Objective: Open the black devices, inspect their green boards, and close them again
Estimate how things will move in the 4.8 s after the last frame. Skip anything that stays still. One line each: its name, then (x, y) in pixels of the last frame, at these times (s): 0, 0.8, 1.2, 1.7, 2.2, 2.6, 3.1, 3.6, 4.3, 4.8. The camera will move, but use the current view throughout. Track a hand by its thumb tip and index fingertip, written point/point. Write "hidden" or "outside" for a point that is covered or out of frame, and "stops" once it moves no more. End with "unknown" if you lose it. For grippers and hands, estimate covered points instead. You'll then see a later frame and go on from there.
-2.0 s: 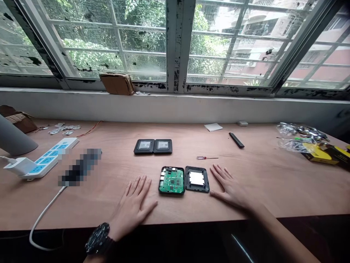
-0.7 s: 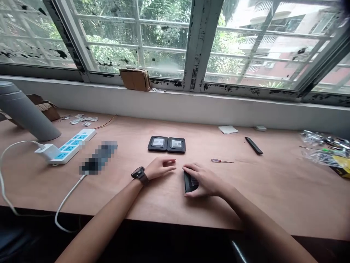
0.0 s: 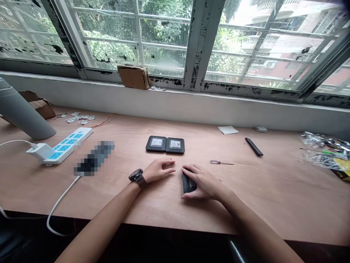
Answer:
black device with green board: (189, 191) (189, 191) (195, 185) stops
small red-handled screwdriver: (220, 162) (220, 162) (220, 162) (220, 162) (220, 162) (218, 162) (208, 161) (205, 163) (190, 165) (188, 166)
left hand: (176, 171)/(178, 163) (177, 170)/(178, 164) (179, 173)/(181, 172) (187, 198)/(195, 193) (186, 198)/(194, 192) (177, 186)/(182, 173) (183, 199)/(185, 169) (183, 198)/(184, 170) (171, 177)/(171, 165) (170, 176)/(171, 165)
right hand: (185, 201)/(180, 170) (185, 200)/(180, 167) (207, 202)/(205, 169) (204, 202)/(201, 171) (203, 201)/(201, 171) (216, 165)/(213, 158) (216, 152)/(210, 147) (210, 158)/(203, 154) (192, 156)/(190, 158) (192, 157)/(184, 156)

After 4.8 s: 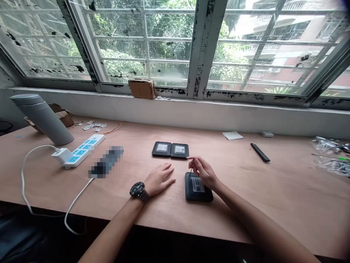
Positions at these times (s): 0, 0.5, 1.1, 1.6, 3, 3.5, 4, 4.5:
black device with green board: (199, 190) (199, 190) (197, 185) (176, 180) (166, 144) (170, 145) stops
black device cover with label: (199, 186) (199, 186) (196, 182) (176, 178) (166, 143) (170, 143) stops
black device with green board: (180, 150) (180, 150) (180, 150) (180, 150) (198, 174) (200, 177) (200, 175) (199, 180)
black device cover with label: (180, 150) (180, 150) (180, 150) (180, 150) (198, 171) (200, 173) (200, 173) (199, 178)
small red-handled screwdriver: (191, 169) (200, 165) (229, 161) (225, 165) (228, 166) (228, 166) (219, 165) (223, 162)
left hand: (175, 180)/(176, 169) (175, 179)/(176, 169) (187, 196)/(195, 180) (186, 193)/(188, 175) (178, 148)/(171, 142) (187, 157)/(185, 145) (194, 189)/(194, 162) (188, 183)/(188, 161)
right hand: (195, 161)/(188, 160) (198, 160)/(204, 160) (222, 161)/(223, 162) (218, 168)/(217, 167) (208, 195)/(202, 175) (216, 177)/(210, 166) (215, 166)/(214, 165) (219, 161)/(218, 162)

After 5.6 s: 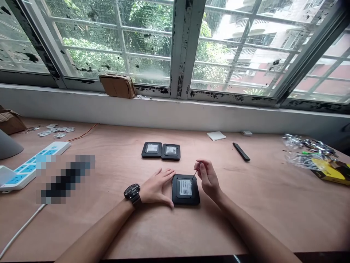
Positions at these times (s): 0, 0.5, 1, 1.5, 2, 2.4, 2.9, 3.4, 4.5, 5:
small red-handled screwdriver: (196, 172) (195, 172) (192, 172) (193, 173) (187, 169) (181, 171) (179, 171) (181, 170) (217, 176) (217, 176)
right hand: (200, 166)/(196, 163) (200, 163)/(194, 163) (197, 162)/(193, 163) (194, 165)/(194, 165) (194, 160)/(189, 164) (184, 162)/(179, 166) (181, 162)/(175, 159) (184, 160)/(181, 161) (182, 186)/(190, 177) (177, 181)/(189, 180)

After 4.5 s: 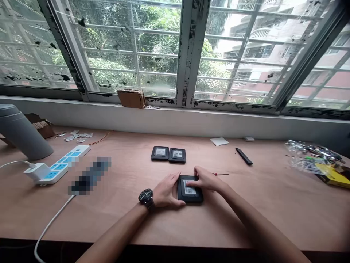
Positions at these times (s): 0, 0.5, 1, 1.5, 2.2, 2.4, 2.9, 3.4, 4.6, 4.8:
black device with green board: (190, 192) (189, 192) (180, 189) (166, 186) (172, 184) (172, 184) (186, 187) (185, 192) (188, 189) (188, 189)
black device cover with label: (190, 188) (189, 187) (193, 176) (196, 182) (198, 183) (198, 183) (219, 180) (185, 185) (187, 186) (188, 186)
left hand: (184, 207)/(183, 172) (183, 206)/(182, 170) (178, 207)/(171, 173) (163, 198)/(160, 176) (157, 201)/(156, 178) (157, 201)/(157, 177) (175, 202)/(178, 172) (168, 184)/(169, 170) (172, 182)/(175, 178) (181, 203)/(189, 196)
right hand: (188, 185)/(195, 178) (184, 180)/(194, 180) (193, 169)/(197, 169) (206, 181)/(204, 184) (210, 195)/(206, 171) (208, 201)/(202, 170) (221, 174)/(216, 158) (180, 198)/(175, 172) (198, 202)/(195, 172) (198, 206)/(196, 173)

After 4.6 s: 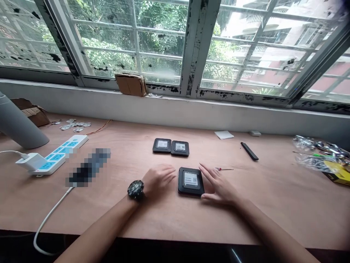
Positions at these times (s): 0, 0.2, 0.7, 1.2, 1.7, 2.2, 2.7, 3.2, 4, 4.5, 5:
black device with green board: (191, 184) (191, 184) (191, 183) (190, 183) (190, 185) (193, 187) (192, 187) (192, 187) (192, 187) (191, 187) (167, 178)
black device cover with label: (191, 180) (191, 180) (191, 180) (190, 180) (191, 182) (193, 184) (193, 184) (193, 184) (193, 184) (192, 184) (167, 175)
small red-handled screwdriver: (223, 169) (223, 169) (223, 169) (223, 169) (221, 165) (206, 168) (204, 169) (188, 168) (211, 160) (212, 161) (210, 167)
left hand: (175, 177)/(178, 172) (185, 198)/(193, 192) (183, 196)/(192, 193) (182, 196)/(192, 194) (183, 201)/(184, 172) (184, 203)/(185, 175) (174, 184)/(173, 169) (169, 179)/(171, 176) (170, 178)/(173, 174) (183, 202)/(196, 192) (178, 192)/(181, 174)
right hand: (202, 197)/(199, 166) (201, 201)/(200, 168) (199, 200)/(195, 170) (202, 194)/(197, 171) (219, 166)/(215, 164) (208, 162)/(204, 157) (204, 162)/(205, 161) (191, 158)/(190, 160) (211, 153)/(213, 153) (205, 162)/(206, 163) (203, 168)/(203, 169)

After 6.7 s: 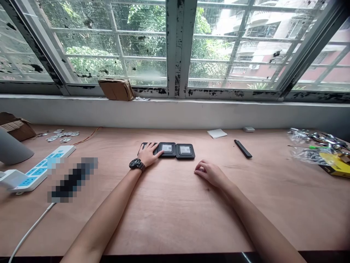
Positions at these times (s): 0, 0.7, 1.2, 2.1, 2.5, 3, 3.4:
black device with label: (185, 151) (186, 151) (186, 176) (176, 187) (183, 190) stops
small red-handled screwdriver: (201, 169) (205, 162) (211, 159) (205, 161) (203, 163) (193, 173) (190, 175)
left hand: (163, 151)/(160, 144) (183, 159)/(181, 148) (178, 190)/(180, 174) (158, 182)/(160, 172) (177, 201)/(178, 176) (175, 213)/(176, 175) (175, 213)/(176, 176)
right hand: (196, 171)/(197, 172) (200, 162)/(200, 164) (205, 157)/(206, 157) (199, 161)/(199, 160) (199, 162)/(199, 160) (198, 168)/(195, 166) (195, 168)/(191, 168)

